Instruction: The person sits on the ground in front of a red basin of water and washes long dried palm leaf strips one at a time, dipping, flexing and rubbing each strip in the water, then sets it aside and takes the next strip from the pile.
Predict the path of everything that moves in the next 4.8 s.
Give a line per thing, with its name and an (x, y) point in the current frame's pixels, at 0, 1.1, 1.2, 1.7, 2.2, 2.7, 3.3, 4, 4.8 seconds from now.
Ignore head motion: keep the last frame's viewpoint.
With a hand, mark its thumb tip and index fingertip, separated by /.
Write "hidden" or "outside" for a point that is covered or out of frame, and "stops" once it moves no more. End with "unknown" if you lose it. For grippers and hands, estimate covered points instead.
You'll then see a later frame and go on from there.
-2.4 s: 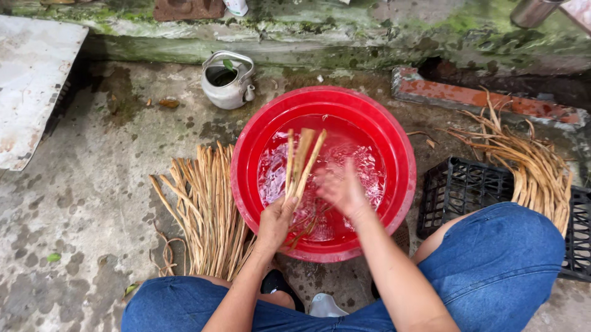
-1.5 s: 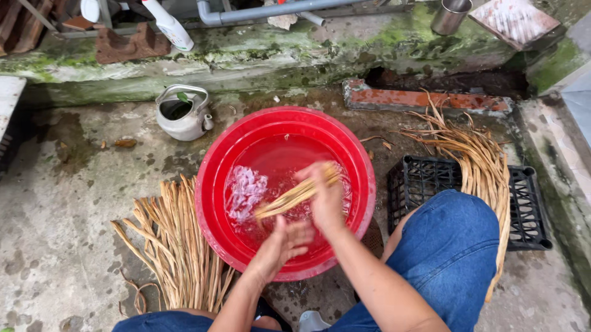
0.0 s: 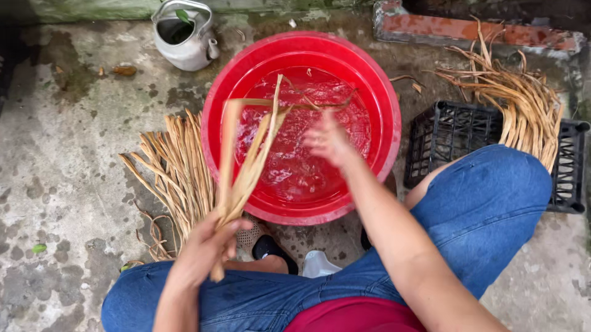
bunch of dried palm leaf strips: (249, 168) (259, 119) (262, 121) (264, 124) (273, 119) (294, 130) (226, 172) (277, 129) (268, 131)
left hand: (232, 223)/(239, 209) (275, 159)/(279, 150) (286, 162)/(284, 156) (290, 160)/(285, 160) (299, 165)/(301, 169) (322, 189)/(319, 204) (162, 241)/(179, 241) (293, 162)/(294, 166) (274, 146)/(273, 145)
right hand: (335, 111)/(316, 125) (309, 136)/(308, 139) (291, 163)/(291, 165) (306, 151)/(307, 145) (294, 168)/(295, 172) (301, 146)/(298, 147) (351, 104)/(344, 111) (288, 169)/(287, 172) (293, 190)/(300, 195)

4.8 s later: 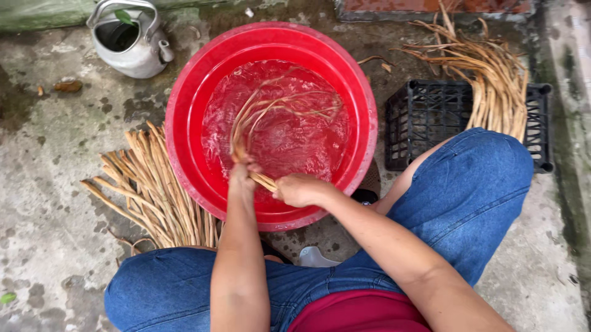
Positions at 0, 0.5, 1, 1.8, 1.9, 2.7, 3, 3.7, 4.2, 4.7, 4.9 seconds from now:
bunch of dried palm leaf strips: (240, 136) (362, 72) hidden hidden hidden hidden hidden hidden hidden hidden hidden
pair of dried palm leaf strips: hidden hidden hidden hidden hidden hidden hidden (97, 201) (195, 194) (283, 100) (279, 111)
left hand: (250, 151)/(249, 150) (227, 154)/(232, 151) (245, 151)/(248, 147) (238, 154)/(241, 151) (225, 146)/(227, 142) (166, 226)/(162, 228) (174, 220)/(162, 227) (102, 204)/(110, 202) (184, 215)/(180, 209) (242, 142)/(235, 129) (264, 179)/(250, 170)
right hand: (277, 197)/(285, 199) outside/(557, 13) outside (489, 219)/(511, 211) (511, 202)/(540, 192) (290, 163)/(279, 142) (292, 166)/(284, 145) (303, 165)/(291, 143) (262, 194)/(240, 120) (290, 136)/(301, 112) (302, 140)/(320, 129)

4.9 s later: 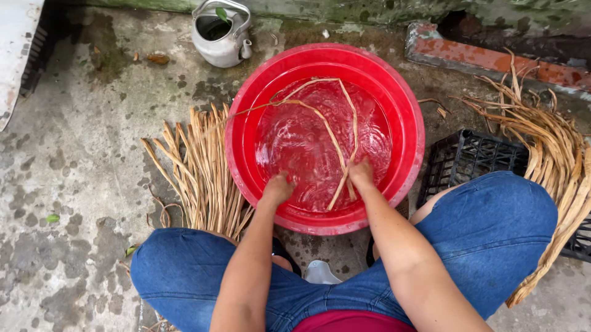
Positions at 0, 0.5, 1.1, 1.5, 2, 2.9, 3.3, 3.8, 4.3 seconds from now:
pair of dried palm leaf strips: (331, 124) (328, 129) (314, 122) (321, 162) (300, 140) (257, 149) (281, 136) (298, 172) (251, 155)
left hand: (299, 181)/(288, 170) (309, 183)/(294, 169) (329, 176)/(333, 184) (316, 192)/(315, 186) (256, 181)/(261, 171) (138, 181)/(157, 186) (297, 196)/(298, 204) (238, 192)/(247, 201) (135, 188)/(151, 191)
right hand: (344, 156)/(363, 151) (338, 156)/(340, 162) (314, 162)/(315, 178) (348, 134)/(342, 146) (336, 133)/(315, 151) (380, 138)/(371, 138) (288, 160)/(279, 167) (345, 144)/(339, 145) (380, 137)/(369, 145)

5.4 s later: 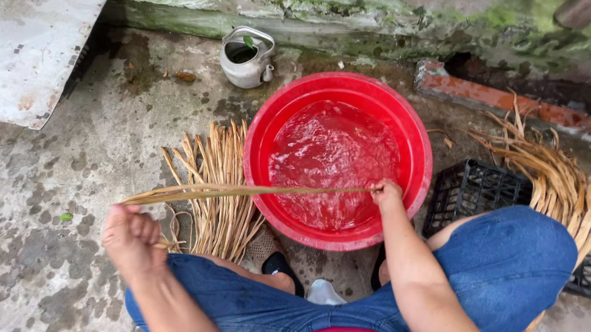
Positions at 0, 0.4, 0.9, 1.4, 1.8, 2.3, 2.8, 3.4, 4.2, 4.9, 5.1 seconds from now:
pair of dried palm leaf strips: (245, 190) (273, 149) (313, 187) (276, 144) (310, 159) (279, 189) (280, 175) (311, 166) (330, 182) (295, 179) (314, 184)
left hand: (115, 204)/(136, 211) (269, 201)/(271, 201) (259, 197)/(269, 199) (204, 183)/(218, 182) (313, 219)/(311, 233) (169, 197)/(187, 206) (273, 212)/(273, 212) (298, 197)/(276, 159) (316, 208)/(320, 205) (302, 193)/(297, 188) (316, 202)/(314, 197)
right hand: (389, 170)/(381, 172) (320, 164)/(302, 172) (360, 171)/(359, 172) (358, 158)/(345, 170) (311, 182)/(303, 182) (381, 169)/(379, 167) (312, 185)/(317, 150) (304, 176)/(299, 175) (380, 157)/(361, 160) (334, 168)/(317, 182) (319, 170)/(309, 183)

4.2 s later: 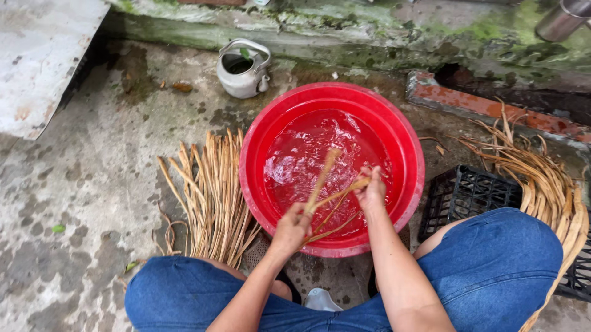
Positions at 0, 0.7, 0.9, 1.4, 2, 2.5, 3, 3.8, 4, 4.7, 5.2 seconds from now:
pair of dried palm leaf strips: (325, 189) (290, 186) (309, 191) (325, 199) (314, 189) (321, 204) (310, 194) (324, 191) (331, 185) (283, 176) (310, 225)
left hand: (312, 215)/(315, 211) (297, 200)/(292, 195) (311, 209)/(309, 204) (322, 216)/(321, 220) (313, 206)/(309, 208) (310, 214)/(312, 216) (307, 198)/(314, 204) (315, 208)/(310, 210) (314, 207)/(307, 200) (291, 192)/(300, 194) (276, 257)/(276, 274)
right hand: (373, 163)/(355, 167) (328, 175)/(312, 189) (314, 177)/(304, 190) (340, 177)/(333, 184) (298, 185)/(302, 201) (374, 165)/(364, 176) (315, 171)/(305, 174) (329, 168)/(322, 164) (330, 166)/(330, 166) (308, 181)/(300, 174) (348, 178)/(345, 171)

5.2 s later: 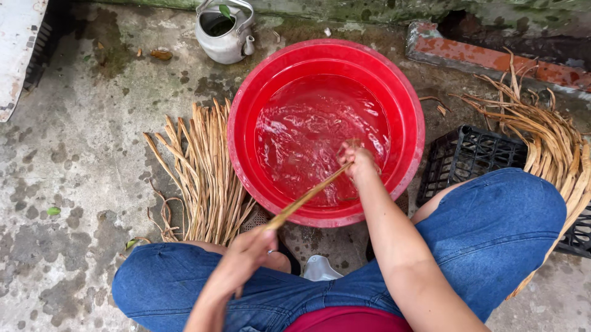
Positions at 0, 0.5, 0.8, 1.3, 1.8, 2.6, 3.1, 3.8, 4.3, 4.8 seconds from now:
pair of dried palm leaf strips: (305, 197) (223, 122) (288, 127) (298, 159) (297, 106) (295, 169) (264, 105) (271, 116) (317, 144) (482, 37)
left hand: (269, 233)/(270, 249) (188, 213)/(195, 196) (292, 188)/(293, 193) (237, 188)/(253, 199) (297, 176)/(291, 175) (237, 190)/(248, 190) (280, 167)/(280, 157) (305, 161)/(304, 168) (271, 142)/(275, 140) (291, 142)/(297, 141)
right hand: (344, 146)/(340, 138) (356, 117)/(361, 121) (283, 157)/(276, 155) (390, 120)/(382, 122) (329, 156)/(339, 150) (357, 140)/(351, 138) (312, 136)/(305, 145) (308, 167)/(310, 178) (394, 127)/(383, 132) outside

